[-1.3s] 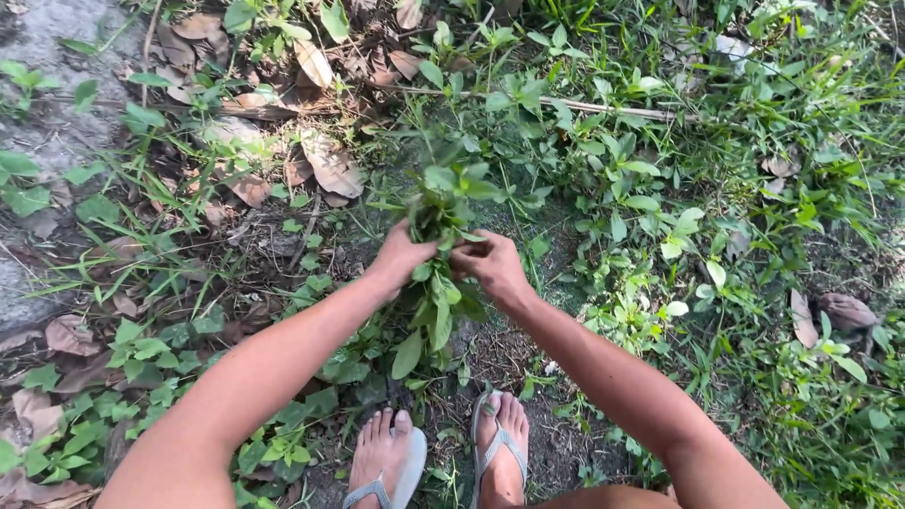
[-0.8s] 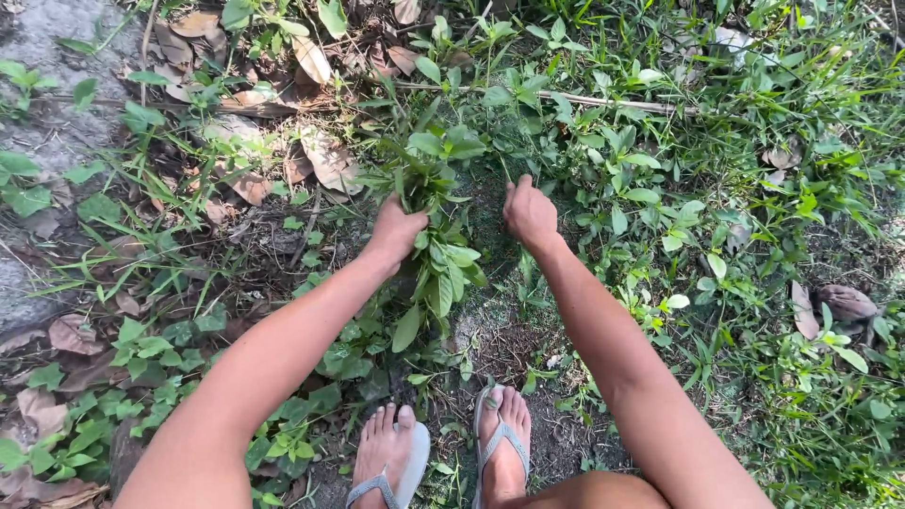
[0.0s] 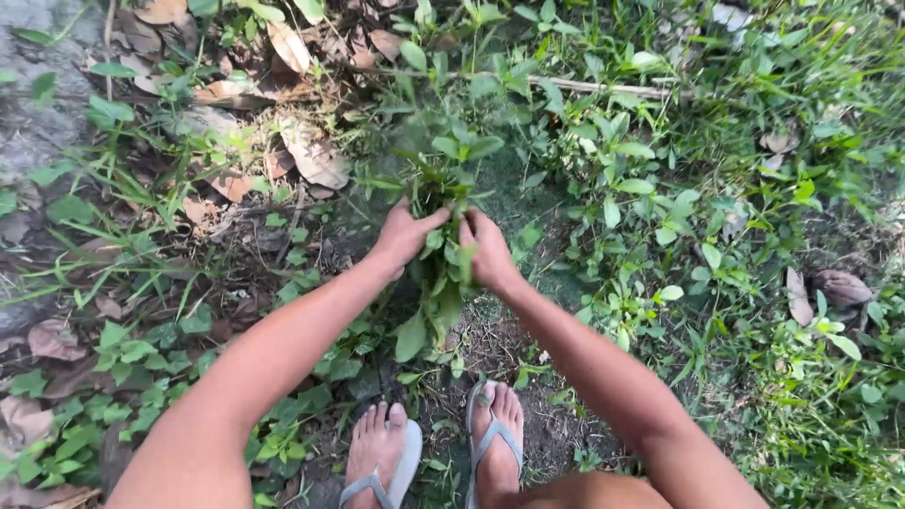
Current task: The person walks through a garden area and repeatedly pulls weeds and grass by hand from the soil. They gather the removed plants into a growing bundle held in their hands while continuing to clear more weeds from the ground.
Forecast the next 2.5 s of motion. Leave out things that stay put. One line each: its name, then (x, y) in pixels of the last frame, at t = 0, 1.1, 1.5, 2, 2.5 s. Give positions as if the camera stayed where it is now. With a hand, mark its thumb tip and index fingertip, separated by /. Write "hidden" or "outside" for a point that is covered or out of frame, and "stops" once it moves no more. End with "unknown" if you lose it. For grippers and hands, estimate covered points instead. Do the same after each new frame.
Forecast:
bundle of leafy green weeds: (441, 238) (436, 226) (427, 233) (413, 226) (431, 217)
left hand: (455, 209)/(418, 200) (456, 216)/(438, 201) (449, 224)/(444, 219) (439, 207)/(435, 203) (459, 221)/(451, 213)
right hand: (458, 219)/(452, 226) (427, 278)/(444, 281) (418, 290)/(432, 284) (413, 275)/(422, 267) (419, 311)/(425, 283)

